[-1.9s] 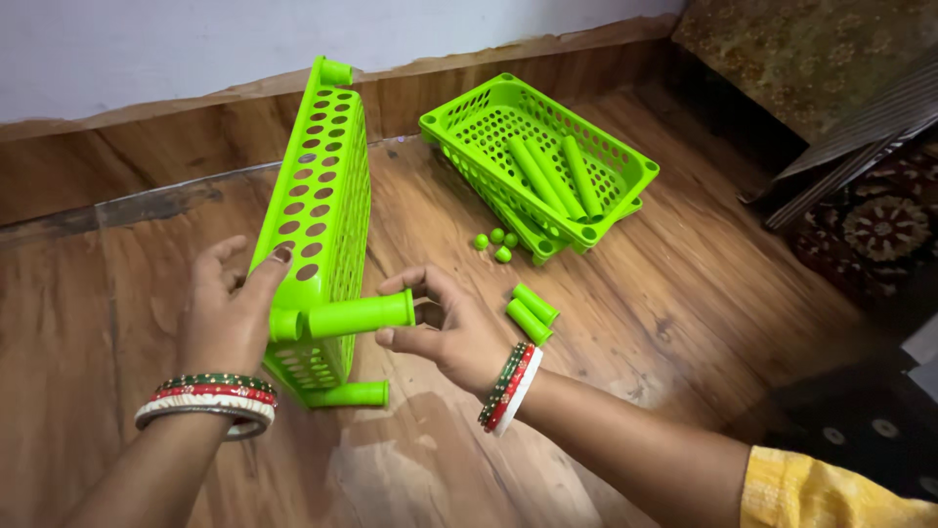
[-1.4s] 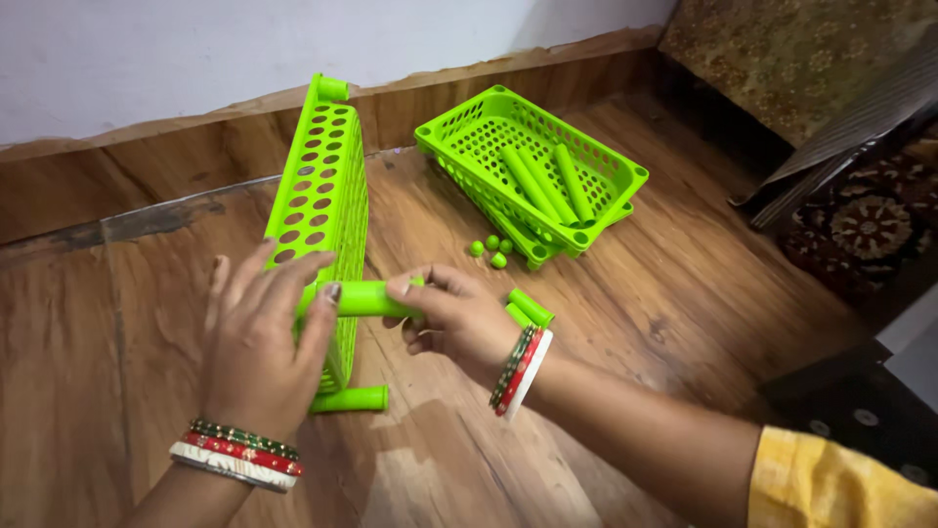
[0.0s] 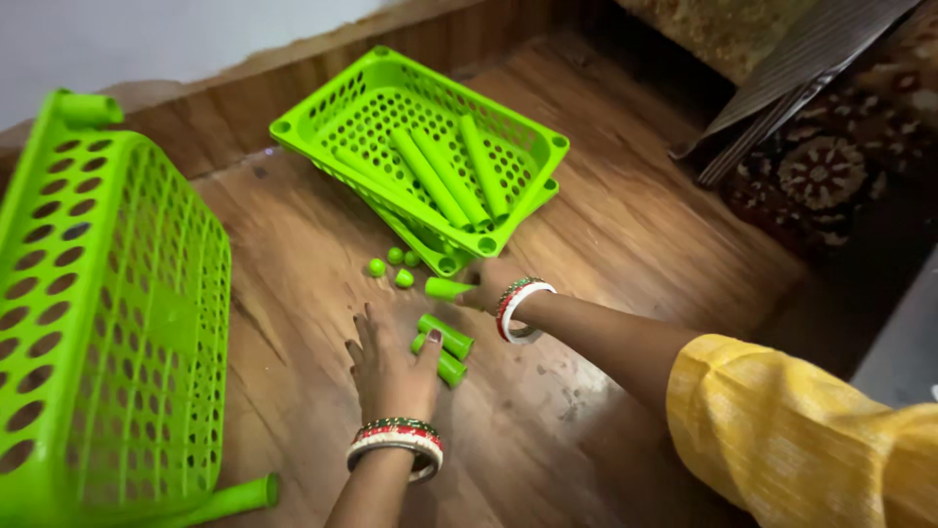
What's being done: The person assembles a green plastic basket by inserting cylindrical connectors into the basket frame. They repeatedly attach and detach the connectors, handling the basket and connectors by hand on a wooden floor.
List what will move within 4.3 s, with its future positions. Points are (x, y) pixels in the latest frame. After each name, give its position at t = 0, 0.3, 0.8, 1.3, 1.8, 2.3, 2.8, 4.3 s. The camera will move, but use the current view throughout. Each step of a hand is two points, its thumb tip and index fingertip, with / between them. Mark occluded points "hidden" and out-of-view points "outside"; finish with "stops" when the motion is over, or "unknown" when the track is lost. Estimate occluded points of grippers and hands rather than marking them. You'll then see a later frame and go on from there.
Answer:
green perforated plastic basket: (110, 315) (110, 315) (110, 315) (110, 315) (110, 315) (147, 298) (26, 322) (85, 287)
short green cylindrical connector: (451, 290) (436, 309) (439, 312) (435, 316) stops
short green cylindrical connector: (234, 499) (234, 499) (234, 499) (234, 499) (234, 499) (220, 471) (151, 510) (160, 345)
left hand: (436, 335)/(366, 302) (459, 362)/(396, 320) (465, 376)/(407, 335) (391, 409)/(344, 368) outside/(204, 509) (121, 482)/(115, 469) outside outside
right hand: (458, 303)/(469, 293) (444, 320)/(457, 305) (452, 329)/(455, 308) (418, 326)/(422, 309) (198, 514)/(194, 454) outside/(93, 453) outside outside

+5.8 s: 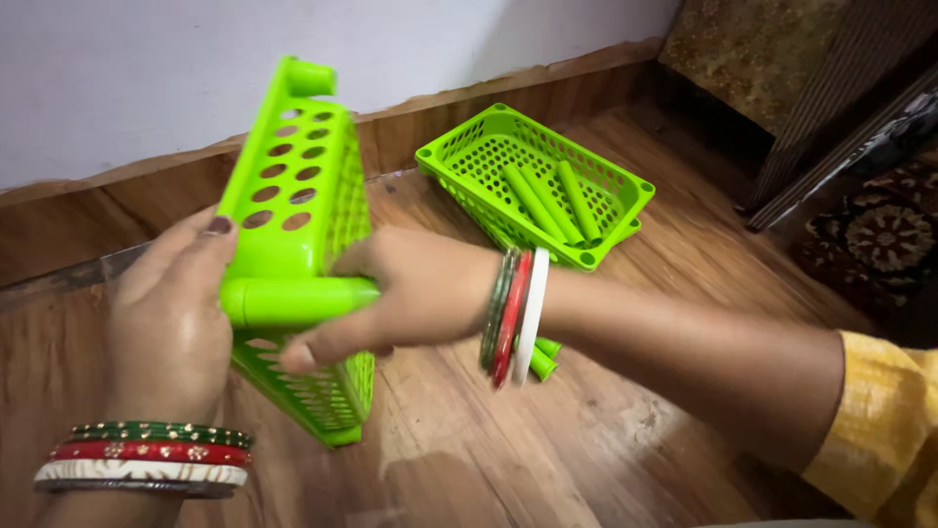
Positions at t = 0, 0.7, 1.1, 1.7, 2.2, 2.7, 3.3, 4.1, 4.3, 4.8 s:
left hand: (218, 230)/(249, 208) (214, 226)/(244, 203) (218, 231)/(244, 202) (202, 223)/(227, 195) (210, 227)/(237, 200) (196, 228)/(226, 196) (187, 222)/(218, 199) (191, 225)/(207, 202) (194, 230)/(203, 205) (185, 234)/(199, 211)
right hand: (305, 365)/(334, 334) (316, 338)/(342, 287) (312, 311)/(333, 351) (315, 286)/(333, 318) (346, 333)/(335, 260) (330, 275)/(329, 323) (335, 324)/(340, 270) (323, 339)/(338, 272) (330, 273)/(334, 323) (331, 339)/(331, 259)

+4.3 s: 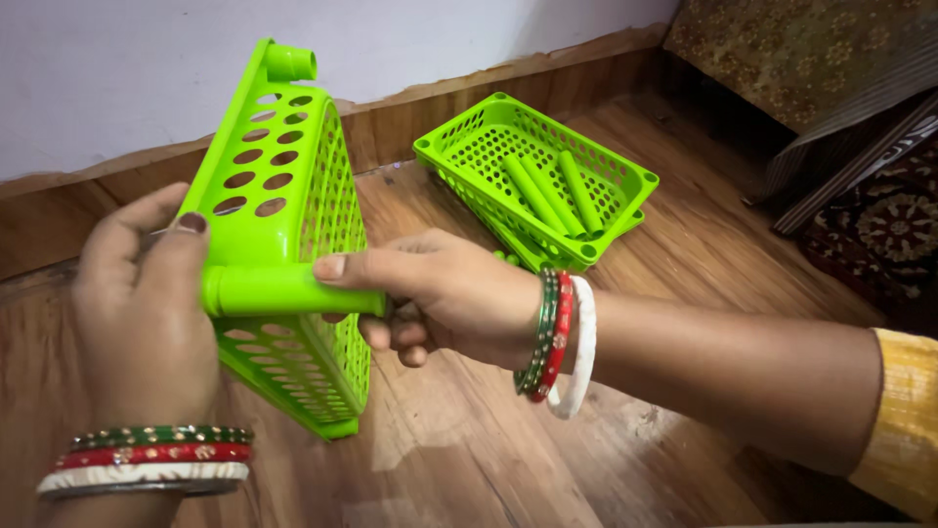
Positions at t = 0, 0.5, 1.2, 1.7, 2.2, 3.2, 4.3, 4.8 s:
short green cylindrical connector: (305, 289) (302, 289) (307, 289) (305, 286) (304, 281) (314, 288) (315, 284) (328, 270)
left hand: (184, 225)/(193, 199) (175, 229)/(188, 206) (182, 237)/(198, 210) (180, 235)/(197, 207) (186, 234)/(182, 206) (213, 254)/(210, 206) (208, 254)/(204, 204) (272, 272)/(212, 200)
right hand: (326, 267)/(332, 319) (328, 335)/(327, 253) (349, 334)/(334, 255) (338, 283)/(350, 305) (331, 312)/(338, 283) (333, 250)/(320, 312) (327, 325)/(307, 248) (324, 264)/(325, 251)

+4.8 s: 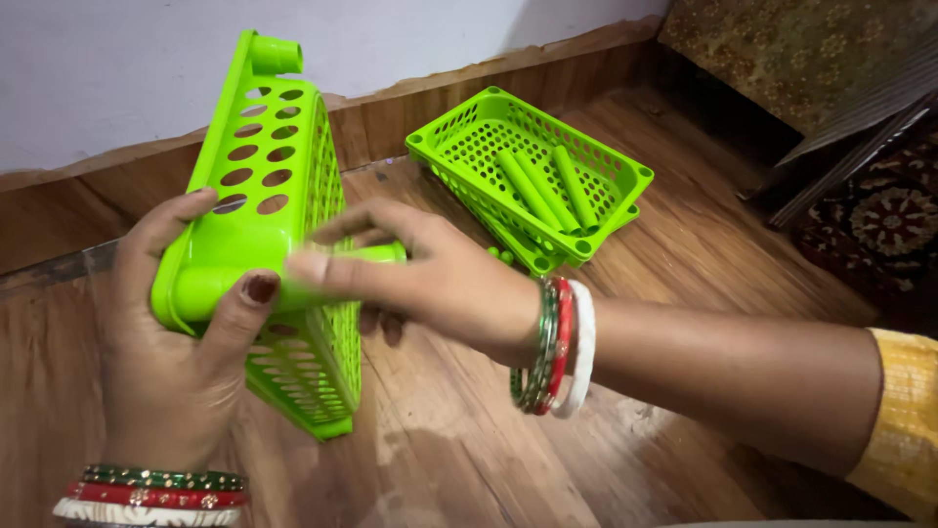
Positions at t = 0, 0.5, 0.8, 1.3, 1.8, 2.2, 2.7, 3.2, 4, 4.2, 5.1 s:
green perforated plastic basket: (276, 235) (275, 235) (276, 233) (274, 235) (268, 236) (281, 238) (309, 233) (305, 256) (261, 321) (267, 345) (281, 381)
short green cylindrical connector: (325, 273) (326, 276) (330, 275) (331, 267) (339, 254) (355, 253) (388, 260) (433, 251) (475, 292) (491, 310) (571, 280)
left hand: (269, 276)/(207, 203) (264, 286)/(203, 204) (269, 289)/(208, 210) (265, 295)/(207, 209) (268, 288)/(204, 210) (272, 282)/(195, 198) (316, 279)/(286, 212) (378, 306)/(340, 225) (424, 356)/(419, 286) (440, 378)/(453, 319) (475, 442)/(473, 365)
right hand: (322, 267)/(322, 253) (325, 314)/(334, 248) (322, 334)/(335, 246) (323, 318)/(331, 246) (338, 284)/(346, 236) (362, 222)/(367, 248) (397, 231)/(390, 256) (435, 227)/(416, 245) (475, 306)/(462, 285) (499, 328)/(481, 305) (579, 304)/(579, 271)

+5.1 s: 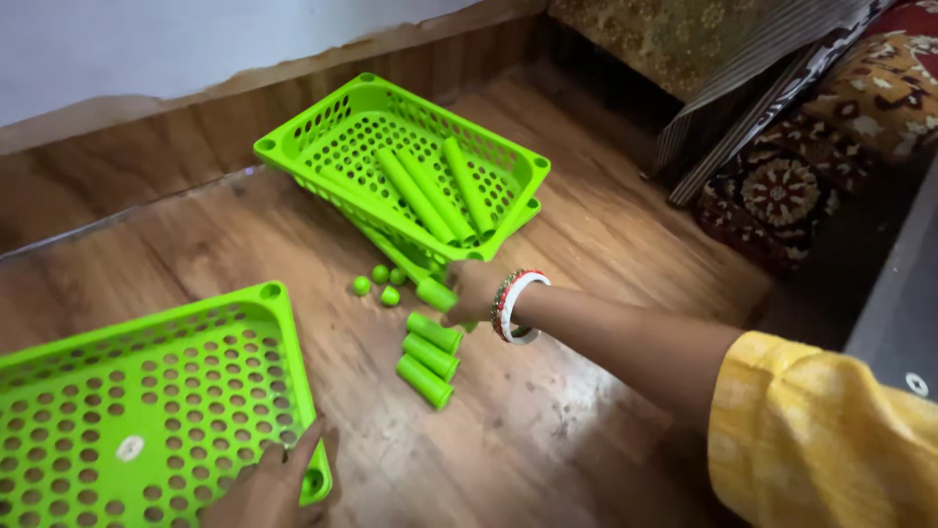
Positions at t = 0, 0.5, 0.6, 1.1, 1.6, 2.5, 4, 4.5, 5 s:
short green cylindrical connector: (438, 296) (444, 312) (442, 320) (441, 320) (420, 321) hidden (450, 327) stops
left hand: (322, 511)/(322, 413) (408, 365)/(353, 319) (417, 369)/(362, 327) (411, 378)/(352, 341) (368, 392)/(287, 352) (142, 481)/outside (279, 436)/(125, 406) (316, 421)/(174, 382) (315, 423)/(154, 380)
right hand: (445, 326)/(449, 283) (458, 324)/(455, 307) (458, 331)/(447, 309) (458, 329)/(454, 306) (434, 345)/(437, 318) (365, 386)/(319, 299) (583, 221)/(608, 180) (583, 231)/(597, 186) (545, 255)/(541, 187)

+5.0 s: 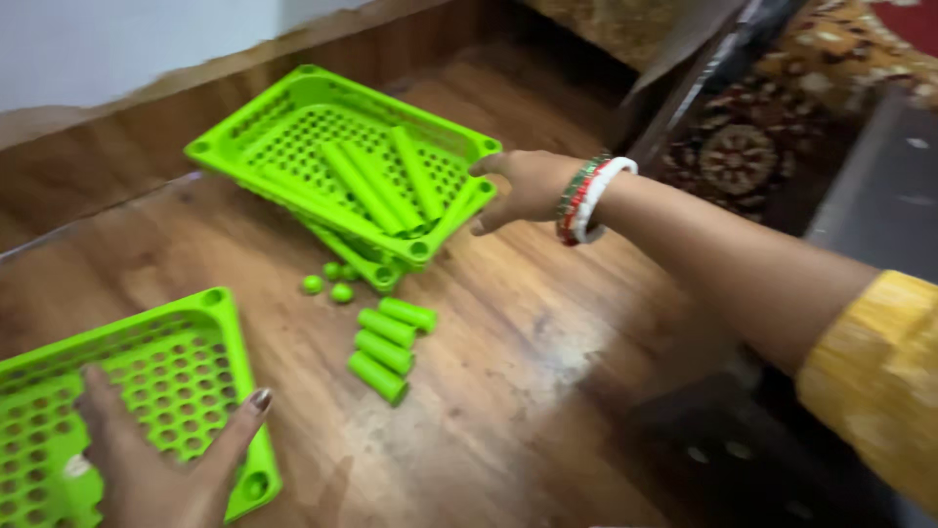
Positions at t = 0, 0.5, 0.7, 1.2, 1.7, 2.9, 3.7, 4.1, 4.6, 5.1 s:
green perforated plastic basket: (103, 433) (103, 433) (103, 433) (103, 433) (103, 433) (103, 433) (54, 473) (15, 464) (52, 386) outside
left hand: (256, 412)/(86, 379) (201, 430)/outside (164, 443)/outside (114, 507)/outside outside (182, 527)/(145, 473) outside/(216, 503) (126, 512)/(137, 494) outside outside
right hand: (477, 235)/(477, 168) (394, 288)/(374, 215) (362, 314)/(333, 230) (298, 375)/(253, 275) (262, 404)/(206, 314) (287, 458)/(248, 413) (325, 497)/(260, 483) (254, 486)/(211, 447) (93, 452)/(30, 336) outside

